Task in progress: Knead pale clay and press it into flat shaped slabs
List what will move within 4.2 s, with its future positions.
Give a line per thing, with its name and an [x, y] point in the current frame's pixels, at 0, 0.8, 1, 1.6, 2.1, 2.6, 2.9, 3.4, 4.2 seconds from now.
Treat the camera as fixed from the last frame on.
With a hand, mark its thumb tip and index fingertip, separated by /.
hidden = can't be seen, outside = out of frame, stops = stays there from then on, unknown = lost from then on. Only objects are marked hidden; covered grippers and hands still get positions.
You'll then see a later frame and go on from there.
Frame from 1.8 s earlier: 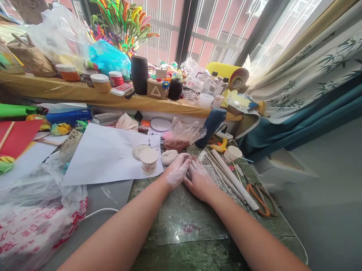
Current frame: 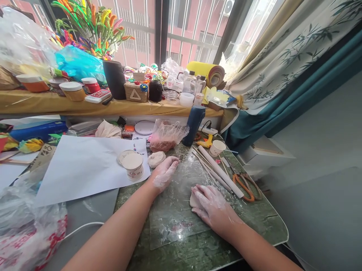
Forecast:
flat pale clay slab: [197, 199] [193, 181] [180, 189] [180, 189] [176, 190] [177, 190] [178, 189] [177, 188] [176, 193]
left hand: [177, 162]/[180, 163] [175, 160]/[179, 162] [174, 160]/[179, 162] [169, 157]/[175, 157] [165, 155]/[175, 158] [170, 158]/[176, 160] [170, 159]/[177, 160] [170, 159]/[177, 160] [165, 154]/[174, 157]
right hand: [196, 207]/[191, 189] [193, 175]/[190, 174] [188, 170]/[190, 176] [171, 160]/[179, 173] [171, 166]/[182, 180] [174, 170]/[186, 184] [178, 175]/[190, 190] [175, 171]/[187, 181] [167, 168]/[177, 181]

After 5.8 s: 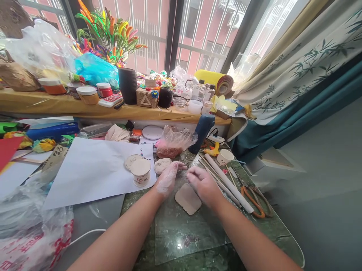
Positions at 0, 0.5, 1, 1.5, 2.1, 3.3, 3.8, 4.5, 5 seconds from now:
flat pale clay slab: [188, 199] [182, 201] [193, 216] [216, 234] [243, 227] [240, 217] [195, 195] [194, 197] [193, 198]
left hand: [175, 164]/[183, 167] [184, 171]/[186, 171] [188, 176]/[188, 174] [188, 175]/[188, 174] [189, 173]/[188, 173] [183, 170]/[187, 171] [179, 166]/[184, 169] stops
right hand: [187, 176]/[185, 181] [179, 210]/[175, 191] [194, 227]/[183, 208] [222, 249]/[204, 226] [248, 246]/[238, 214] [244, 212]/[241, 209] [202, 207]/[199, 204] [189, 177]/[201, 193] [188, 166]/[198, 182]

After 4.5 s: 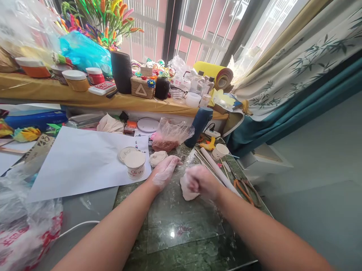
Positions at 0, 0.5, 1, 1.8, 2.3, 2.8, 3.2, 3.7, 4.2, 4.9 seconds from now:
flat pale clay slab: [189, 189] [188, 190] [187, 195] [188, 190] [188, 195] [187, 195] [191, 187] [191, 187] [196, 191] [199, 190]
left hand: [176, 158]/[181, 162] [176, 159]/[181, 162] [174, 157]/[180, 160] [175, 157]/[179, 157] [173, 155]/[178, 156] [173, 156]/[178, 157] [175, 158]/[179, 157] [184, 166]/[184, 163] [196, 211]/[200, 179] [201, 203]/[204, 181]
right hand: [186, 169]/[197, 185] [184, 158]/[194, 175] [189, 164]/[197, 185] [204, 152]/[203, 168] [191, 155]/[192, 175] [200, 158]/[199, 174] [211, 158]/[209, 171] [220, 161]/[210, 162] [208, 198]/[204, 184] [211, 193]/[207, 177]

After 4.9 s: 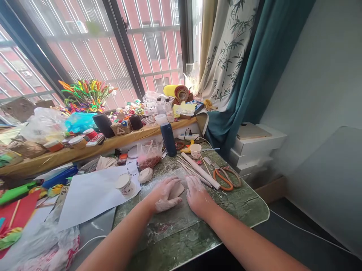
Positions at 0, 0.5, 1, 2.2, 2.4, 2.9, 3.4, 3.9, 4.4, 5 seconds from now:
flat pale clay slab: [176, 190] hidden hidden [168, 172] [167, 169] [159, 165] [164, 190] [161, 190] [161, 191] [165, 186]
left hand: [181, 201]/[182, 182] [183, 187]/[185, 177] [178, 174]/[176, 167] [169, 170]/[167, 164] [168, 168]/[167, 159] [159, 162]/[160, 161] [162, 189]/[161, 183] [158, 190]/[158, 189] [156, 188]/[157, 185] [148, 178]/[155, 179]
right hand: [190, 190]/[184, 177] [190, 192]/[182, 178] [189, 193]/[182, 181] [187, 191]/[181, 184] [187, 192]/[182, 185] [188, 193]/[181, 185] [168, 186]/[166, 188] [167, 196]/[166, 195] [167, 197]/[167, 198] [164, 189]/[164, 191]

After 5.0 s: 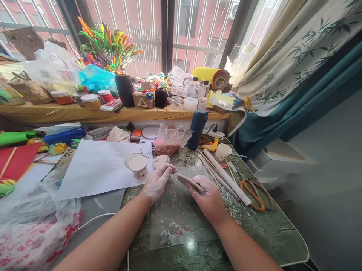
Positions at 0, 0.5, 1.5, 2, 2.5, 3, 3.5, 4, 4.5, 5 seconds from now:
left hand: [173, 168]/[176, 170] [184, 187]/[183, 179] [181, 184]/[182, 176] [183, 188]/[183, 182] [181, 183]/[180, 180] [182, 184]/[180, 179] [182, 182]/[182, 181] [183, 187]/[182, 185] [182, 188]/[183, 185] [181, 187]/[180, 184]
right hand: [187, 186]/[185, 188] [189, 183]/[187, 180] [191, 184]/[189, 181] [190, 185]/[190, 184] [187, 190]/[185, 187] [190, 188]/[187, 181] [191, 186]/[192, 188] [188, 189]/[189, 190] [185, 189]/[187, 191] [192, 187]/[191, 183]

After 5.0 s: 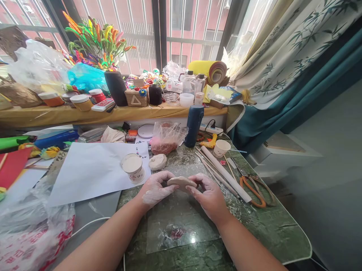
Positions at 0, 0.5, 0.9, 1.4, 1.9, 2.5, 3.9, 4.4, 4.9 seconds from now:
left hand: [178, 187]/[177, 184] [178, 187]/[179, 186] [177, 187]/[178, 185] [177, 185]/[177, 186] [176, 184]/[177, 185] [175, 187]/[179, 182] [178, 185]/[177, 180] [178, 188]/[177, 185] [179, 190]/[182, 190]
right hand: [189, 188]/[188, 183] [186, 189]/[189, 194] [187, 190]/[191, 195] [188, 188]/[188, 190] [187, 189]/[188, 192] [183, 192]/[187, 196] [186, 189]/[186, 191] [188, 186]/[186, 184] [184, 191]/[185, 194]

